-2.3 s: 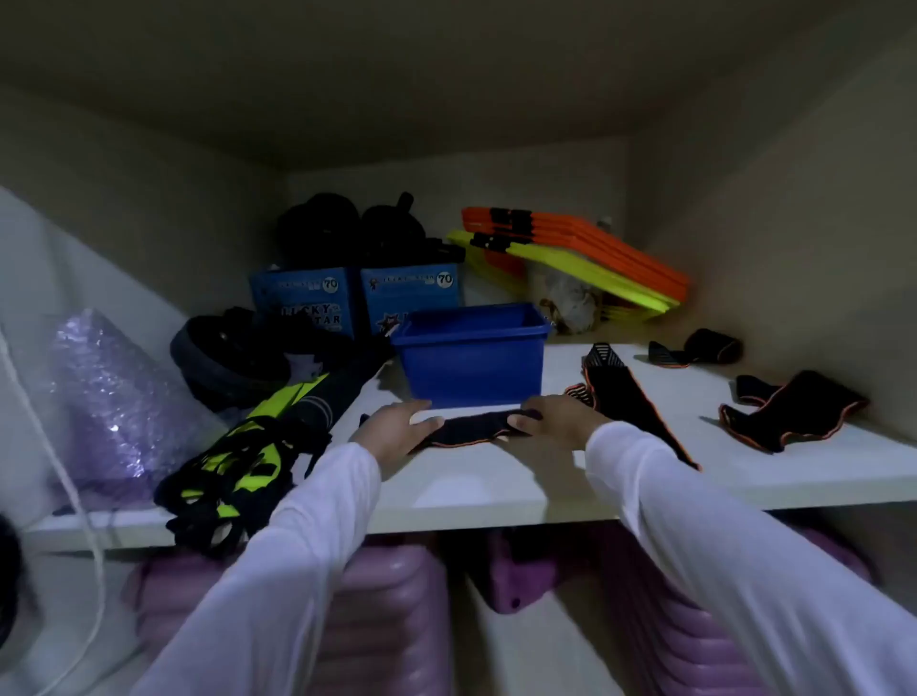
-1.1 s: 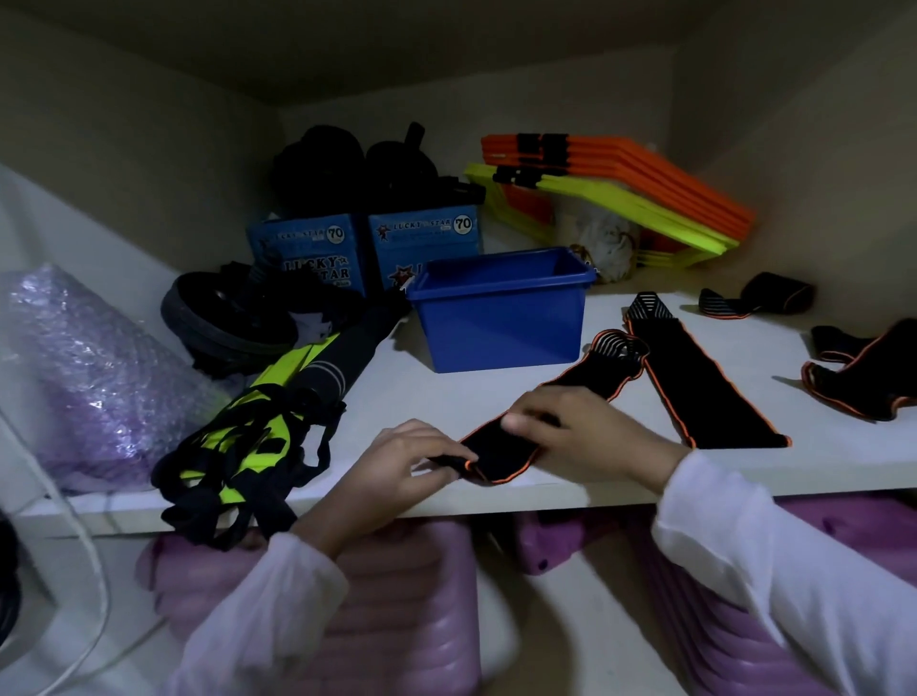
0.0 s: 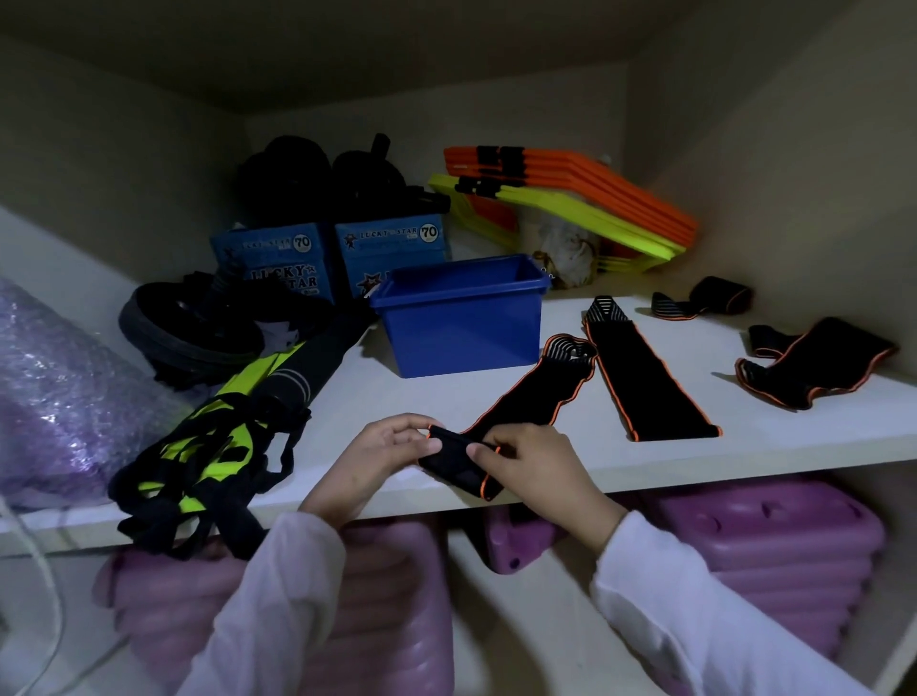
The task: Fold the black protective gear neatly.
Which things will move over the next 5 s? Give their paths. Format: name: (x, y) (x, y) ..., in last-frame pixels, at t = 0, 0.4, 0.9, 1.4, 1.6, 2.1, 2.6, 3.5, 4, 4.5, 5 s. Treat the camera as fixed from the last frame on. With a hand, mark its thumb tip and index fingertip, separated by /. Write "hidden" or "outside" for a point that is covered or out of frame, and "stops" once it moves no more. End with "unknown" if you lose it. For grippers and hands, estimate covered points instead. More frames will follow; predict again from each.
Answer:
black wrap with orange trim: (523, 406) (512, 409) (511, 406) (513, 401) (510, 406) (515, 405) (516, 405) (518, 386) (517, 381) (513, 420) (509, 427)
black wrap with orange trim: (642, 376) (642, 376) (642, 376) (642, 376) (642, 376) (619, 362) (617, 379) (556, 387) (546, 401) (549, 376) (541, 395)
left hand: (442, 447)/(447, 432) (437, 450)/(444, 439) (453, 452)/(452, 440) (457, 460)/(465, 442) (460, 474)/(471, 432) (458, 451)/(468, 416) (458, 452)/(467, 416) (451, 467)/(454, 455) (444, 470)/(454, 457) stops
right hand: (467, 436)/(481, 457) (470, 452)/(484, 469) (472, 455)/(466, 447) (455, 476)/(463, 430) (464, 468)/(467, 429) (617, 414)/(636, 401) (636, 427)/(636, 428) (454, 436)/(451, 425) (627, 368)/(661, 366) (619, 324)/(619, 319) (595, 355)/(597, 345)

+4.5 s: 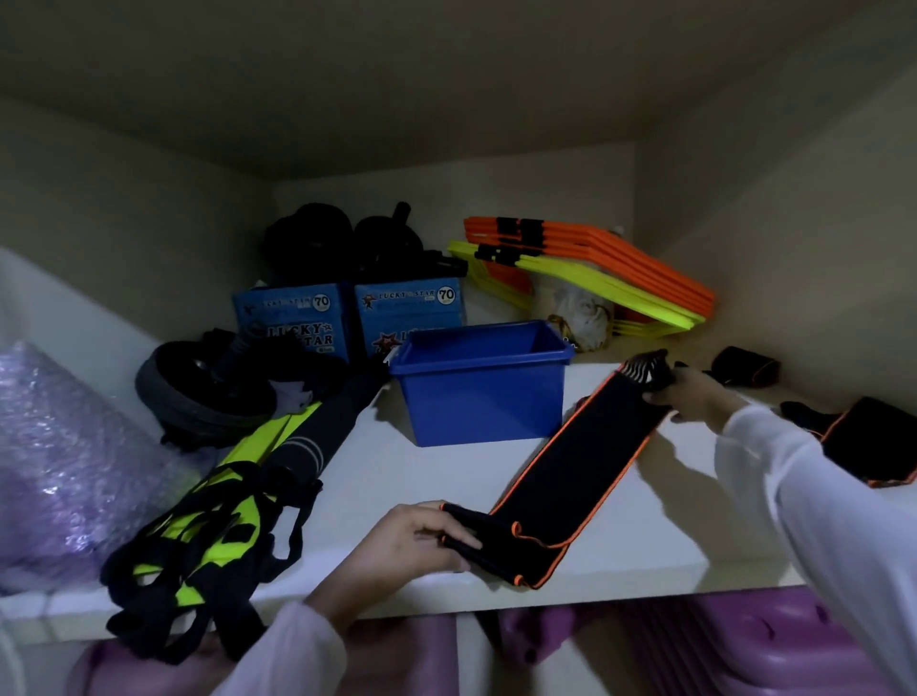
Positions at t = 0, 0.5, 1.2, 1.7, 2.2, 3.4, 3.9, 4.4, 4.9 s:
black wrap with orange trim: (545, 509) (541, 517) (624, 480) (638, 459) (630, 463) (636, 465) (631, 468) (628, 467) (617, 462)
black wrap with orange trim: (580, 459) (571, 477) (646, 463) (651, 450) (639, 459) (643, 461) (637, 466) (633, 464) (623, 457)
left hand: (466, 568)/(483, 554) (469, 569)/(484, 552) (551, 516)/(567, 505) (585, 519)/(598, 509) (591, 523)/(602, 516) (620, 517)/(618, 505) (620, 495)/(614, 504) (610, 489)/(601, 489) (634, 544)/(628, 502)
right hand: (648, 400)/(647, 393) (622, 429)/(622, 418) (641, 419)/(638, 412) (628, 497)/(605, 486) (637, 514)/(624, 512) (647, 517)/(642, 500) (647, 482)/(651, 507) (645, 489)/(638, 498) (626, 481)/(619, 483)

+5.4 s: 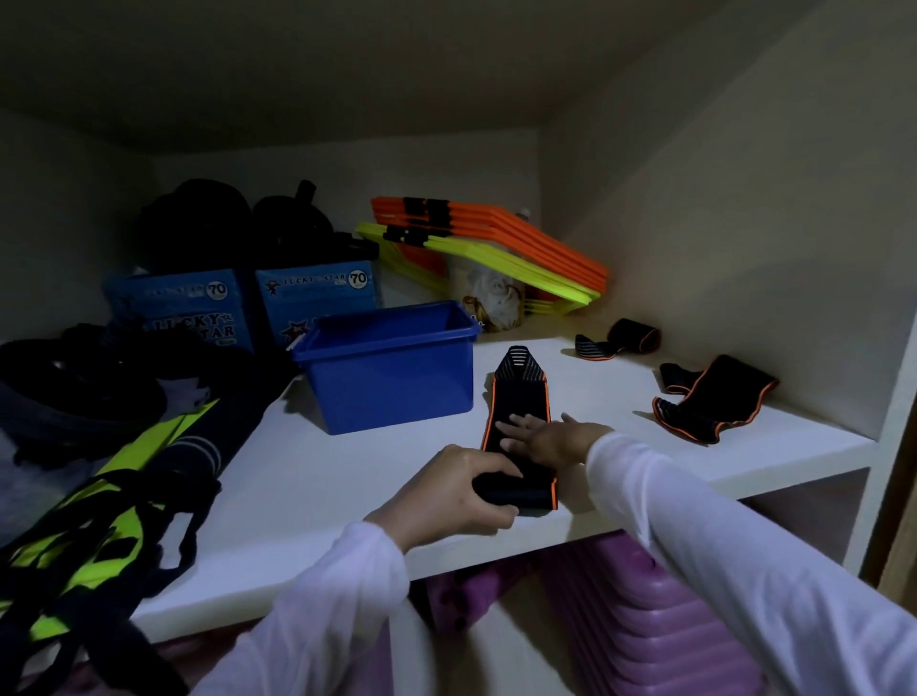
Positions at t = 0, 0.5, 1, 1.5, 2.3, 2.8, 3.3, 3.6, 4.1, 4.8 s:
black wrap with orange trim: (517, 431) (515, 449) (512, 454) (510, 443) stops
black wrap with orange trim: (519, 416) (517, 441) (514, 443) (511, 435) stops
left hand: (508, 508)/(528, 485) (487, 516)/(510, 493) (501, 526)/(513, 498) (508, 521)/(522, 490) (501, 506)/(500, 489) (491, 454)/(495, 454) (483, 456)/(491, 466) (479, 460)/(477, 472) (483, 463)/(484, 471) (481, 462)/(487, 449)
right hand: (503, 444)/(498, 423) (511, 414)/(518, 397) (503, 439)/(500, 447) (515, 516)/(505, 475) (514, 491)/(511, 474) (521, 458)/(527, 478) (520, 456)/(529, 472) (521, 453)/(537, 443) (534, 463)/(567, 487) (524, 502)/(521, 450)

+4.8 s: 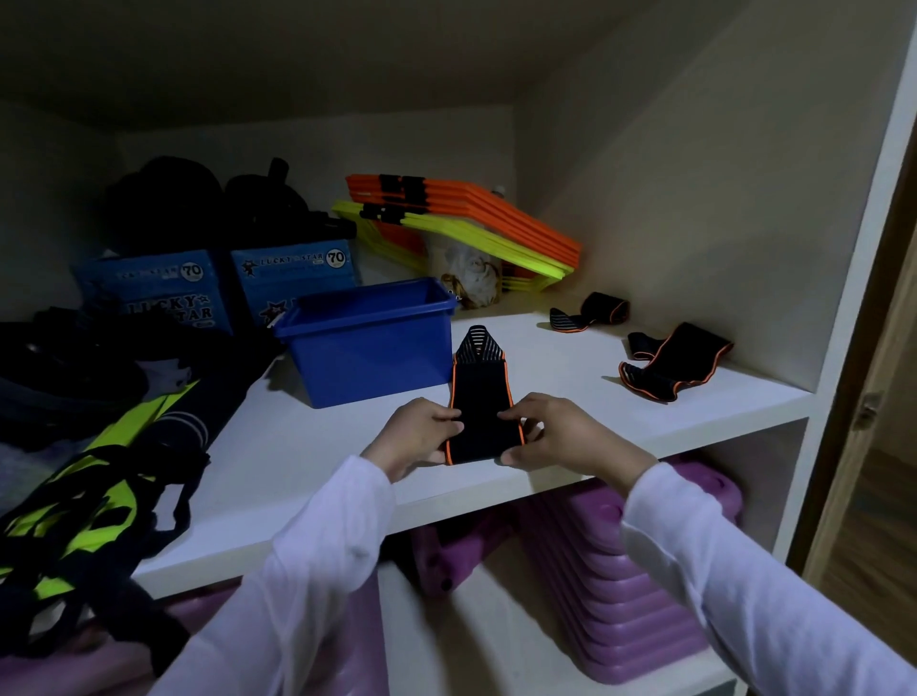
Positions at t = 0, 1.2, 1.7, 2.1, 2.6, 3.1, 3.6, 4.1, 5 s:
black wrap with orange trim: (481, 402) (484, 400) (484, 406) (483, 405) (489, 404) (492, 405) (496, 408) (494, 412) (506, 405)
black wrap with orange trim: (481, 395) (483, 393) (483, 399) (482, 400) (489, 398) (492, 400) (496, 397) (493, 404) (504, 401)
left hand: (459, 424)/(465, 413) (474, 401)/(455, 434) (469, 402)/(450, 436) (466, 404)/(457, 436) (463, 402)/(463, 433) (472, 410)/(458, 427) (475, 411)/(502, 410) (506, 436)/(492, 417) (493, 398)/(492, 402)
right hand: (499, 457)/(496, 412) (504, 394)/(510, 413) (504, 398)/(541, 426) (503, 392)/(533, 430) (517, 393)/(530, 431) (517, 401)/(500, 390) (494, 449)/(497, 402) (505, 457)/(496, 416) (516, 397)/(516, 403)

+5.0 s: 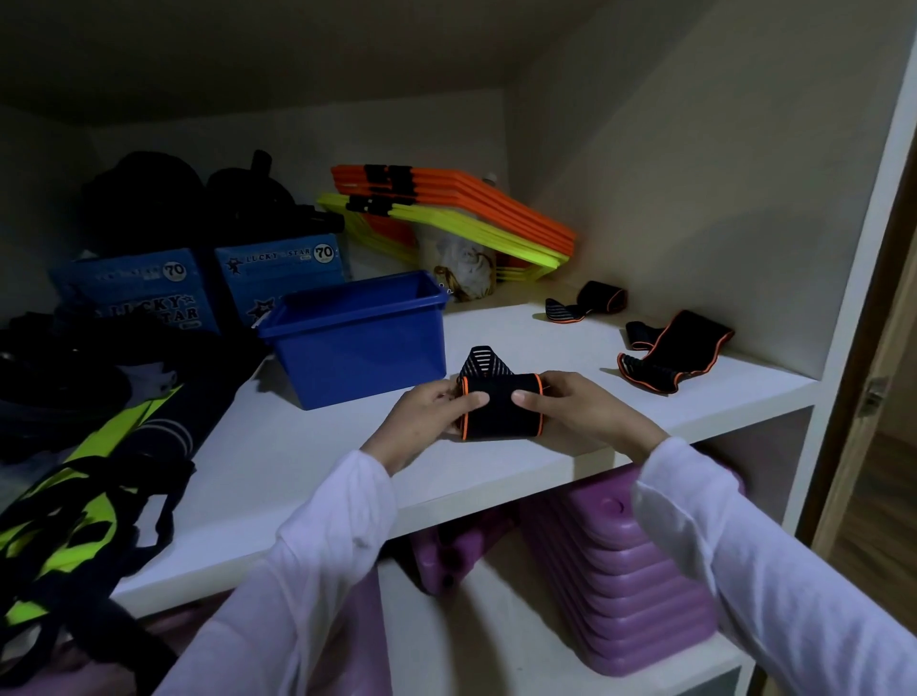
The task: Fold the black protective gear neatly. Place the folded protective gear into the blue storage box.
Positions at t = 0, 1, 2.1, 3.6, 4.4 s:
black wrap with orange trim: (500, 402) (494, 402) (494, 395) (458, 391) (325, 268)
black wrap with orange trim: (499, 397) (494, 398) (494, 392) (458, 391) (325, 268)
left hand: (486, 395)/(486, 399) (482, 389)/(455, 423) (490, 421)/(490, 407) (446, 389)/(453, 376) (296, 262)/(305, 273)
right hand: (510, 393)/(511, 400) (503, 398)/(504, 359) (496, 408)/(492, 381) (455, 364)/(460, 382) (331, 256)/(340, 245)

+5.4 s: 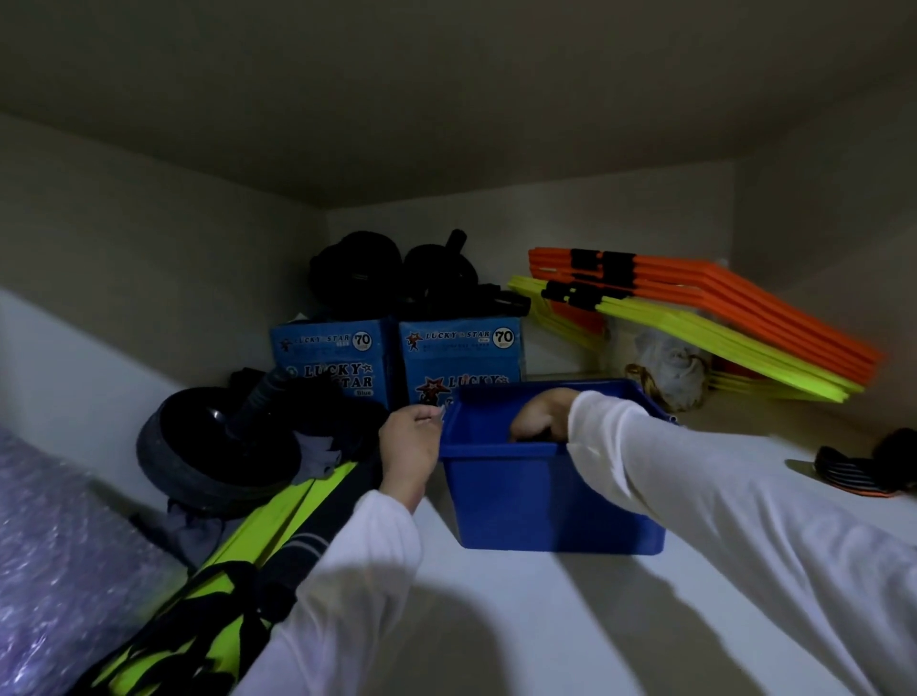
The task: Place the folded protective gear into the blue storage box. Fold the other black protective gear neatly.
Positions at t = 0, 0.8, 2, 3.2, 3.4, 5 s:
black wrap with orange trim: hidden hidden hidden outside outside (686, 664)
left hand: (431, 413)/(437, 408) (432, 415)/(440, 409) (430, 415)/(439, 407) (759, 684)/(751, 644) (751, 680)/(748, 640) outside
right hand: (511, 449)/(514, 471) (540, 444)/(531, 443) (527, 450)/(533, 452) outside outside (865, 546)/(904, 552)

